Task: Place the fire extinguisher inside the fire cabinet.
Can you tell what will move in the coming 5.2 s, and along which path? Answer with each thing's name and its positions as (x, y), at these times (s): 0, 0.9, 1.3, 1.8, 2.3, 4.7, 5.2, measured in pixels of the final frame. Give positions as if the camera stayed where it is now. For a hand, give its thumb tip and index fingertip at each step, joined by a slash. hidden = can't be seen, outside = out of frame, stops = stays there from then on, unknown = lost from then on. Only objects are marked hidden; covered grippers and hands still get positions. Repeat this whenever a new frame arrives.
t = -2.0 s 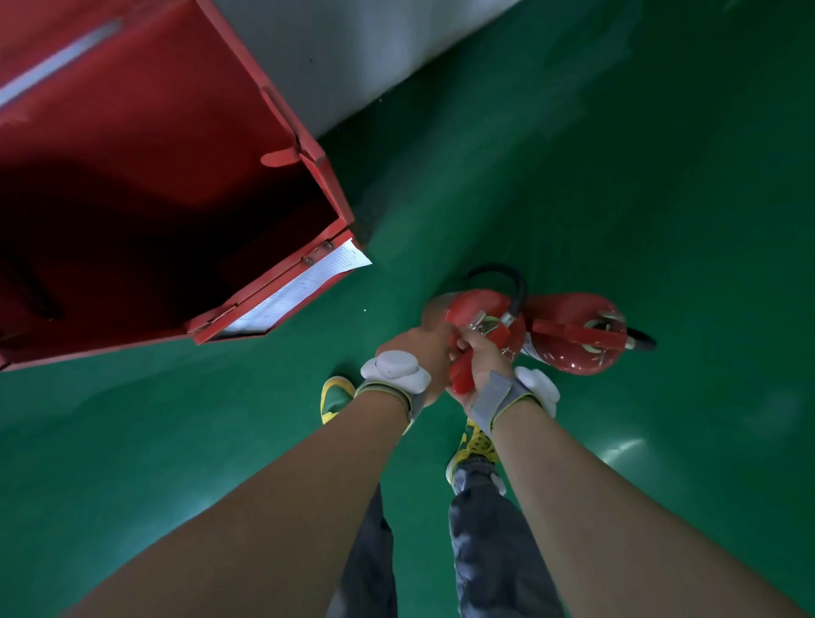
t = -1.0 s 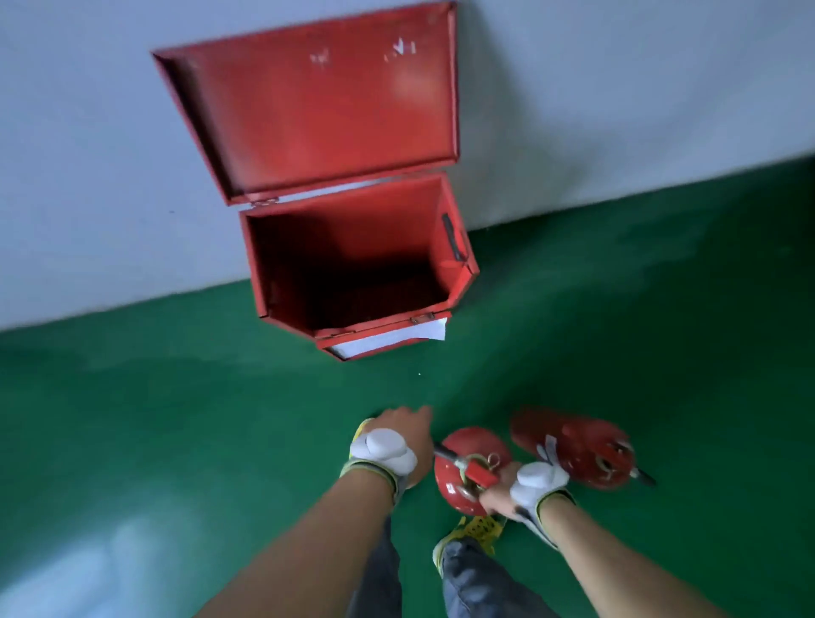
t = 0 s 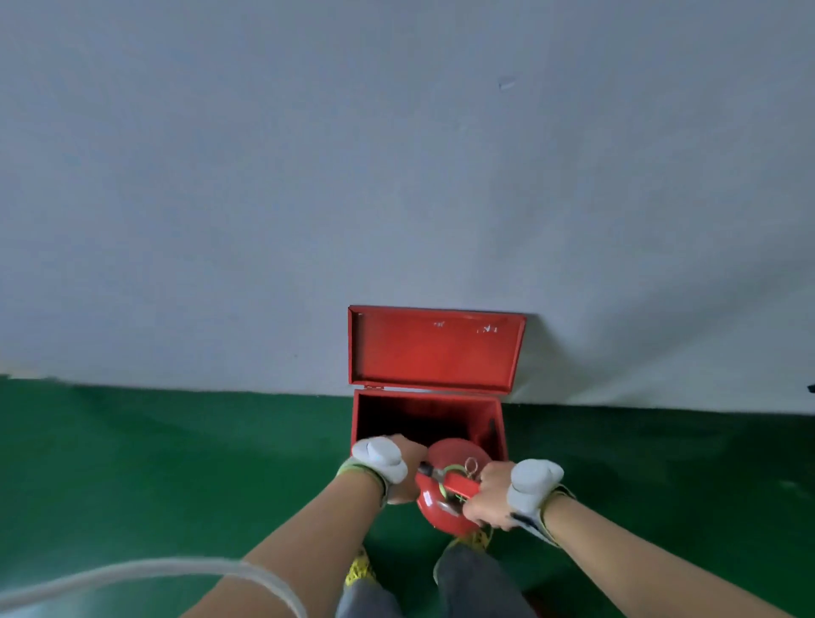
red fire extinguisher: (453, 486) (419, 426) (416, 421) (405, 433) (403, 437) (398, 451) (401, 444)
left hand: (418, 479)/(423, 467) (381, 413)/(383, 405) (375, 411)/(381, 401) (365, 432)/(374, 417) (370, 431)/(373, 419) (371, 446)/(377, 423) (388, 457)/(395, 430)
right hand: (487, 517)/(492, 514) (442, 430)/(443, 420) (437, 427)/(441, 423) (417, 437)/(426, 438) (412, 440)/(423, 442) (396, 448)/(408, 437) (410, 461)/(412, 438)

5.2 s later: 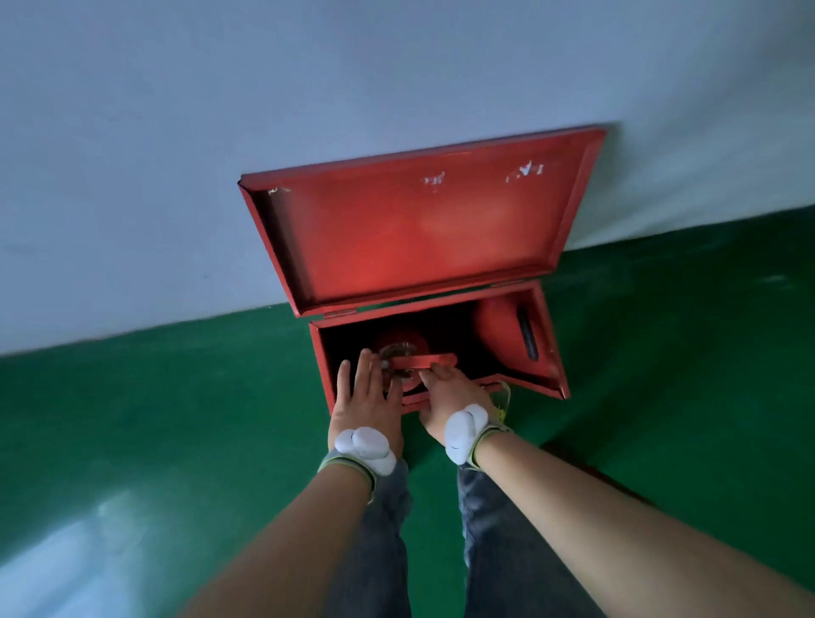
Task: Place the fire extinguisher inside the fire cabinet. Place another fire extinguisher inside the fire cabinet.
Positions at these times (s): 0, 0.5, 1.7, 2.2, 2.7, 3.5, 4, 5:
red fire extinguisher: (612, 509) (612, 509) (637, 528) (625, 520) (609, 552) (526, 605) (537, 497) (518, 397)
left hand: (394, 411)/(394, 364) (463, 446)/(483, 403) (654, 557)/(654, 542) (651, 556)/(637, 533) (642, 615)/(629, 590) outside (559, 580)/(577, 488) (512, 407)/(505, 398)
right hand: (426, 404)/(421, 367) (531, 481)/(536, 438) (675, 573)/(688, 562) (677, 572)/(675, 559) (681, 615)/(667, 600) outside (670, 572)/(636, 525) (624, 406)/(599, 385)

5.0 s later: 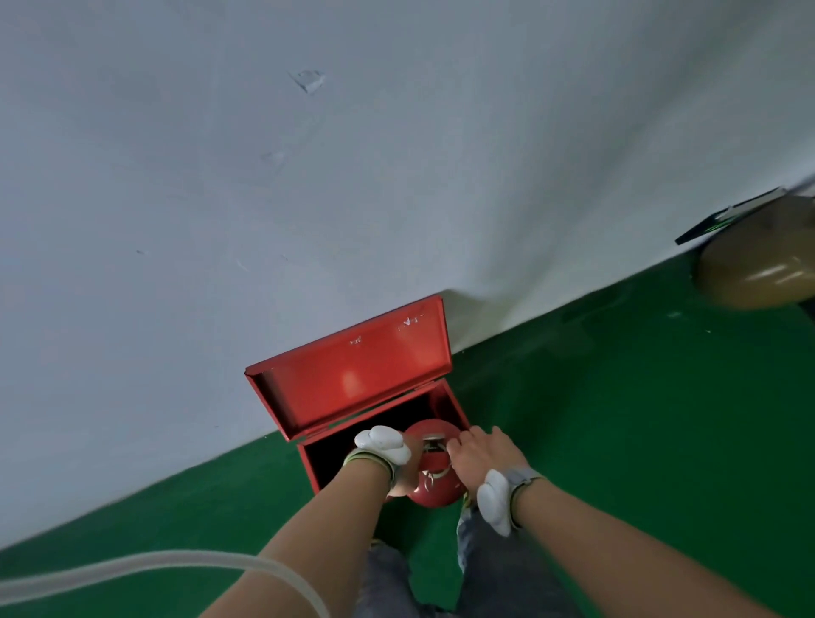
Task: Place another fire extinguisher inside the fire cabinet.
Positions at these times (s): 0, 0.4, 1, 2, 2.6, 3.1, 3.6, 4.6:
red fire extinguisher: (434, 461) (431, 442) (429, 429) (435, 418) (437, 418) (433, 424) (428, 425) (441, 417)
right hand: (464, 450)/(458, 441) (459, 420)/(453, 413) (464, 417)/(453, 399) (494, 393)/(505, 398) (498, 425)/(505, 426) (498, 448)/(505, 442) (460, 463)/(462, 465) (471, 410)/(448, 419)

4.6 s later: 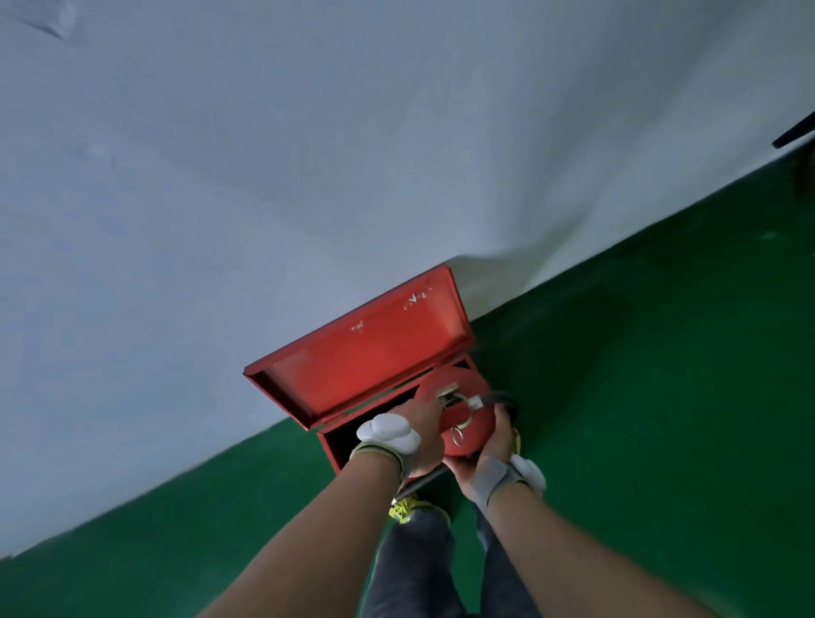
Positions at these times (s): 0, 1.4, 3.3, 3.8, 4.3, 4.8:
right hand: (492, 398)/(468, 408) (463, 463)/(454, 472) (480, 441)/(487, 451) (478, 441)/(483, 450) (476, 446)/(477, 454) (481, 439)/(477, 451)

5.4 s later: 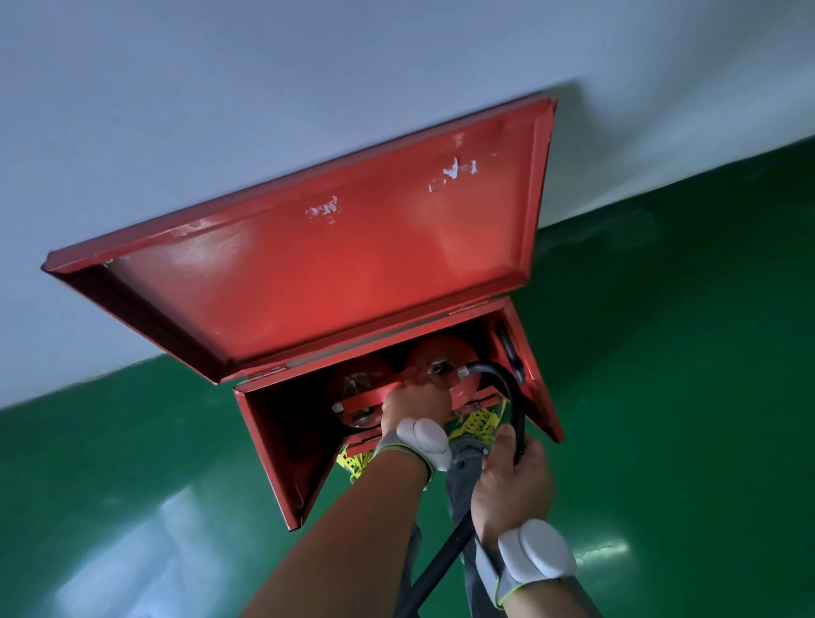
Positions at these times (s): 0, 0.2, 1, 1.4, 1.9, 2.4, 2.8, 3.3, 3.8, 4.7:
left hand: (417, 399)/(420, 384) (422, 395)/(421, 366) (444, 502)/(435, 523) (436, 474)/(427, 463) (429, 469)/(431, 443) (386, 434)/(380, 400) (343, 440)/(348, 409) (344, 457)/(351, 416) (340, 473)/(346, 422) (258, 586)/(266, 544)
right hand: (509, 426)/(495, 447) (506, 423)/(491, 445) (502, 422)/(490, 440) (495, 437)/(521, 421) (436, 473)/(436, 452) (398, 446)/(412, 443) (389, 443)/(397, 437) (393, 459)/(408, 431) (394, 474)/(412, 427) (495, 506)/(496, 458)

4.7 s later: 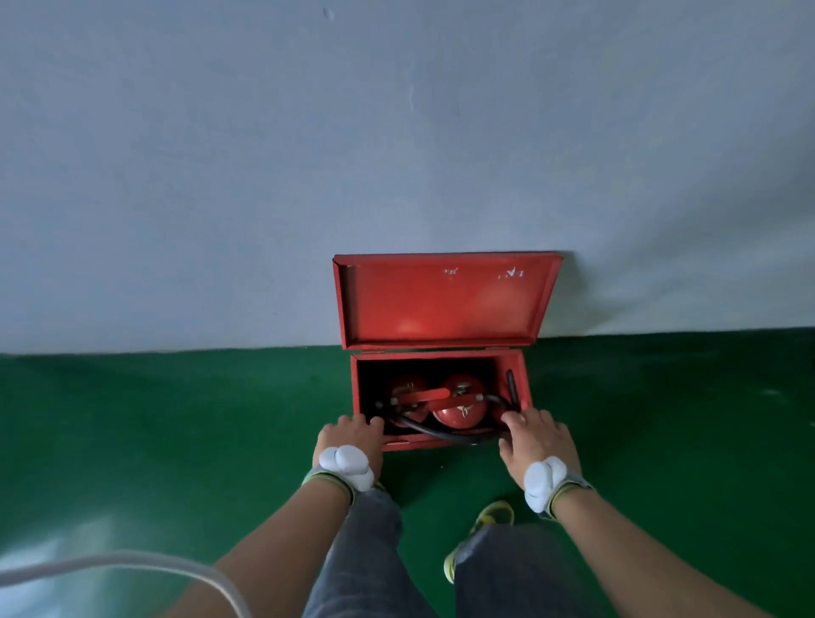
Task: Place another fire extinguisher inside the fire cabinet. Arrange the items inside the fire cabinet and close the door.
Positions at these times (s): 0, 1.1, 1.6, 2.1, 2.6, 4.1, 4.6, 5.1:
red cabinet door with paper sheet: (434, 444) (434, 444) (432, 442) (435, 471) (448, 497) hidden (454, 446) (451, 447)
left hand: (370, 443)/(373, 428) (376, 468)/(356, 445) (374, 467)/(368, 435) (387, 490)/(371, 455) (396, 511)/(374, 518) unknown
right hand: (502, 436)/(505, 419) (487, 451)/(499, 434) (474, 439)/(479, 436) (477, 465)/(487, 461) (510, 500)/(514, 527) unknown

